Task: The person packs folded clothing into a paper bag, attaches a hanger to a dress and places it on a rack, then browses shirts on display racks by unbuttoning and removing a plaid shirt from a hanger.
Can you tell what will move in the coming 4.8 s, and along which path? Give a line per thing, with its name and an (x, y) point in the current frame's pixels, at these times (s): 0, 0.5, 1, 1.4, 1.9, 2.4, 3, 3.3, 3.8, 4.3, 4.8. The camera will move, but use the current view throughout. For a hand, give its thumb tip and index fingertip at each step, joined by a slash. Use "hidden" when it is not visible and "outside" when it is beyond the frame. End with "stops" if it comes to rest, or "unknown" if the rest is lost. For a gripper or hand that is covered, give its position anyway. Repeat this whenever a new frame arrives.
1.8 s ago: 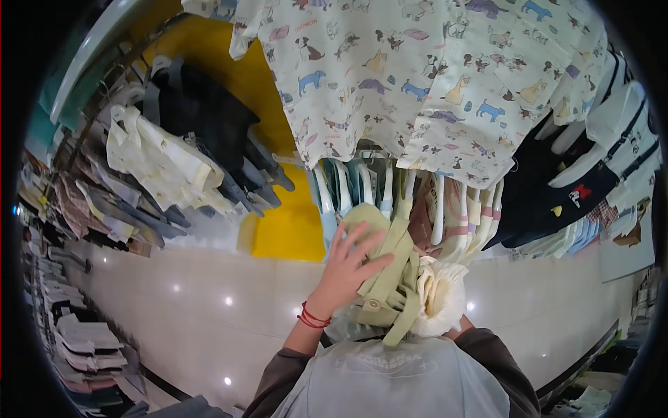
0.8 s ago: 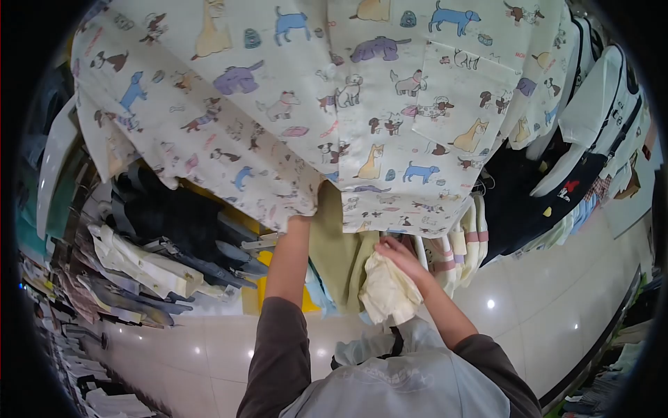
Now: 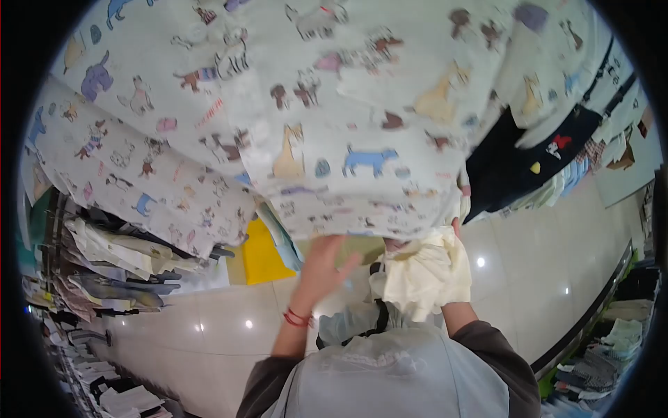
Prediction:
cream ruffled-collar blouse: (428, 274) (399, 307) (421, 297) (460, 278) (426, 286) (406, 270) (371, 299) (366, 301) (382, 283) (371, 282) (410, 271)
white plastic hanger: (393, 205) (393, 205) (393, 205) (393, 205) (393, 205) (393, 205) (392, 201) (403, 204) (439, 202) (476, 253) (460, 281)
left hand: (354, 260)/(344, 228) (366, 293)/(372, 282) (395, 298)/(389, 302) (398, 302)/(394, 298) (352, 321)/(339, 308) (332, 294)/(327, 288) (348, 298)/(342, 298) (353, 300)/(345, 303) (360, 286)/(354, 293) (359, 278)/(352, 282) (426, 284)/(417, 286)
right hand: (450, 220)/(424, 222) (424, 292)/(415, 288) (446, 268)/(437, 263) (483, 252)/(475, 249) (453, 251)/(447, 251) (437, 226)/(434, 222) (385, 212)/(400, 186) (392, 192)/(401, 173) (428, 198)/(428, 181) (495, 265)/(489, 257) (474, 292)/(466, 273)

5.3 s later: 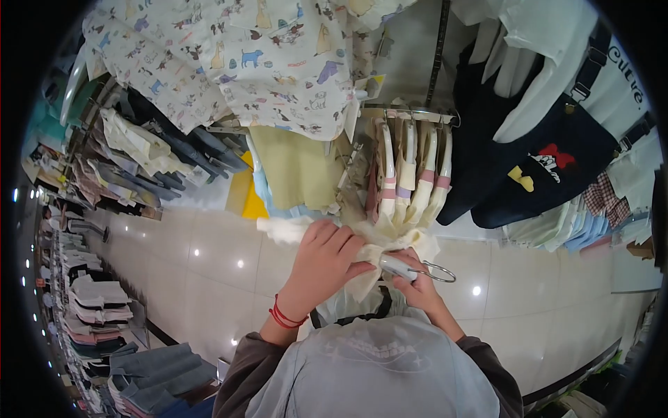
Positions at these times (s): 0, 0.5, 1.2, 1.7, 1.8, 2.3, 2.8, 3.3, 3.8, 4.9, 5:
cream ruffled-collar blouse: (371, 246) (360, 286) (355, 294) (351, 247) (327, 232) (348, 255) (408, 219) (402, 226) (396, 215) (399, 217) (404, 216)
white plastic hanger: (397, 268) (384, 267) (364, 272) (457, 227) (474, 243) (391, 284) (419, 169) (402, 197) (412, 227) (386, 255) (398, 251)
left hand: (368, 264)/(360, 241) (366, 278)/(347, 247) (346, 270)/(328, 251) (296, 219)/(289, 222) (289, 206)/(283, 212) (370, 203)/(367, 204) (381, 232)/(373, 219) (385, 224)/(378, 218) (358, 230)/(359, 217) (378, 221)/(375, 209) (372, 230)/(370, 220)
right hand: (393, 280)/(388, 258) (409, 286)/(389, 269) (427, 306)/(411, 267) (477, 250)/(480, 236) (490, 260)/(491, 246) (407, 283)/(402, 266) (445, 180)/(423, 177) (424, 199)/(407, 196) (432, 222)/(415, 214) (395, 249)/(392, 266) (410, 244)/(404, 260)

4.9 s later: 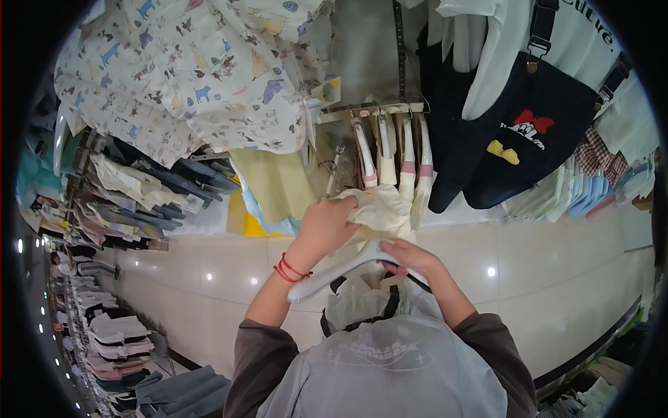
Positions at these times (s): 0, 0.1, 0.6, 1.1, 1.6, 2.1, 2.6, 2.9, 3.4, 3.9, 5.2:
cream ruffled-collar blouse: (378, 214) (382, 212) (393, 206) (397, 203) (375, 215) (388, 225) (385, 237) (384, 238) (373, 241) (359, 254) (381, 219)
white plastic hanger: (367, 254) (377, 249) (414, 236) (430, 227) (426, 215) (394, 224) (451, 204) (449, 205) (463, 214) (467, 227) (352, 261)
left hand: (355, 221)/(350, 210) (351, 231)/(347, 221) (330, 249)/(335, 240) (317, 259)/(326, 250) (336, 289)/(348, 276) (365, 258)/(358, 235) (309, 252)/(306, 228) (329, 266)/(324, 240) (294, 268)/(295, 241) (264, 244)/(289, 228) (330, 285)/(320, 260)
right hand: (381, 246)/(381, 263) (395, 239)/(392, 255) (417, 229)/(414, 243) (432, 216)/(425, 222) (428, 218)/(425, 220) (409, 244)/(410, 220) (445, 237)/(442, 232) (443, 226)/(439, 228) (458, 226)/(453, 219) (463, 231)/(455, 223) (420, 243)/(447, 209)

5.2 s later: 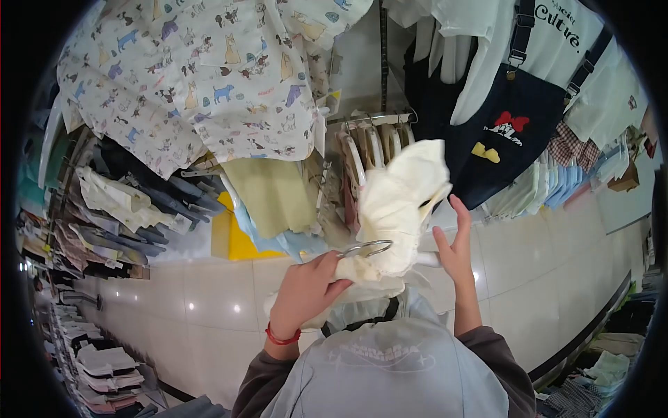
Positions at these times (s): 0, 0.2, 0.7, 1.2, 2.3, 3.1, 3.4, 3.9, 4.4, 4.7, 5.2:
cream ruffled-collar blouse: (395, 214) (366, 232) (353, 228) (334, 229) (320, 229) (300, 221) (284, 222) (265, 242) (260, 218) (269, 235) (267, 216)
white plastic hanger: (371, 257) (363, 261) (305, 217) (269, 216) (289, 239) (260, 234) (248, 232) (265, 211) (275, 197) (283, 203) (282, 222)
left hand: (351, 283)/(339, 260) (341, 287)/(333, 260) (298, 244)/(287, 226) (268, 238)/(266, 225) (280, 258)/(274, 240) (251, 251)/(246, 233) (242, 250)/(236, 233) (265, 251)/(257, 231) (304, 266)/(289, 243) (283, 261)/(275, 255) (267, 288)/(252, 258)
right hand: (425, 237)/(446, 203) (401, 273)/(396, 230) (426, 223)/(427, 214) (374, 266)/(369, 259) (355, 227)/(361, 193) (368, 182)/(362, 175) (354, 207)/(363, 184) (258, 216)/(259, 204) (263, 188)/(277, 179) (268, 208)/(280, 187) (274, 222)/(297, 192)

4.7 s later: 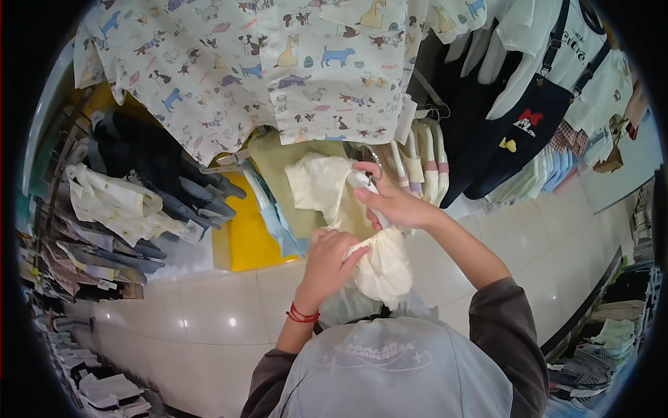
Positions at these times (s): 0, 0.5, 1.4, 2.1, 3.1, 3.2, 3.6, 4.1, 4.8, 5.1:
cream ruffled-collar blouse: (350, 225) (360, 201) (390, 223) (379, 251) (412, 225) (413, 227) (400, 219) (411, 251) (382, 203) (385, 206)
white plastic hanger: (365, 188) (379, 205) (425, 190) (398, 216) (454, 200) (451, 205) (449, 186) (432, 217) hidden hidden
left hand: (366, 251)/(355, 247) (362, 282)/(345, 249) (278, 245)/(269, 235) (355, 247)/(342, 233) (380, 273)/(370, 253) (368, 261)/(360, 249) (384, 249)/(389, 242) (361, 272)/(359, 267) (303, 242)/(299, 237) (271, 216)/(256, 210)
right hand: (355, 193)/(355, 173) (380, 205)/(386, 175) (421, 204)/(430, 184) (402, 225)/(409, 206) (458, 209)/(460, 196) (453, 217)/(453, 207) (459, 195)/(440, 203) (431, 230)/(430, 220) (375, 149)/(373, 152) (377, 156)/(379, 154)

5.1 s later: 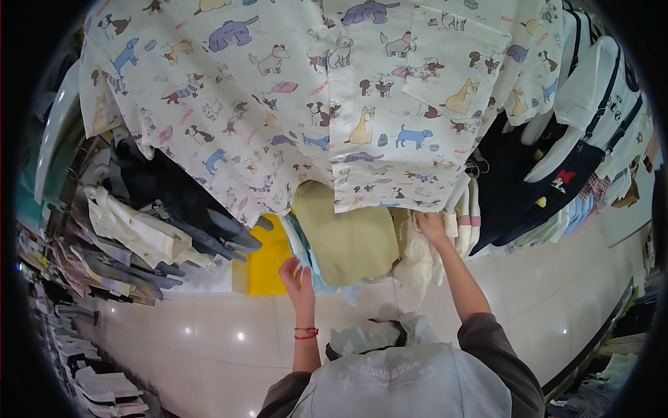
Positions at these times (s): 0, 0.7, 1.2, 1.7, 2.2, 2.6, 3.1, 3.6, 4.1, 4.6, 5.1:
light green overall dress: (347, 240) (349, 254) (350, 256) (380, 287) (387, 286) (382, 312) (384, 319) (388, 307) (383, 312) (398, 354) (402, 313)
left hand: (308, 267)/(292, 259) (317, 223)/(324, 215) (336, 272)/(339, 254) (323, 216)/(360, 207) (380, 267)/(386, 269) (377, 307)/(380, 290) (367, 305)/(367, 306) (335, 302)/(341, 301) (296, 306)/(299, 300) (295, 395)/(270, 318) (341, 331)/(327, 284)
right hand: (415, 210)/(417, 206) (451, 250)/(439, 239) (362, 217)/(357, 215) (398, 315)/(387, 306) (415, 314)/(405, 285) (393, 304)/(384, 298) (389, 329)/(382, 307) (450, 288)/(443, 278) (457, 277)/(457, 261) (497, 333)/(494, 312) (488, 321)/(476, 274)

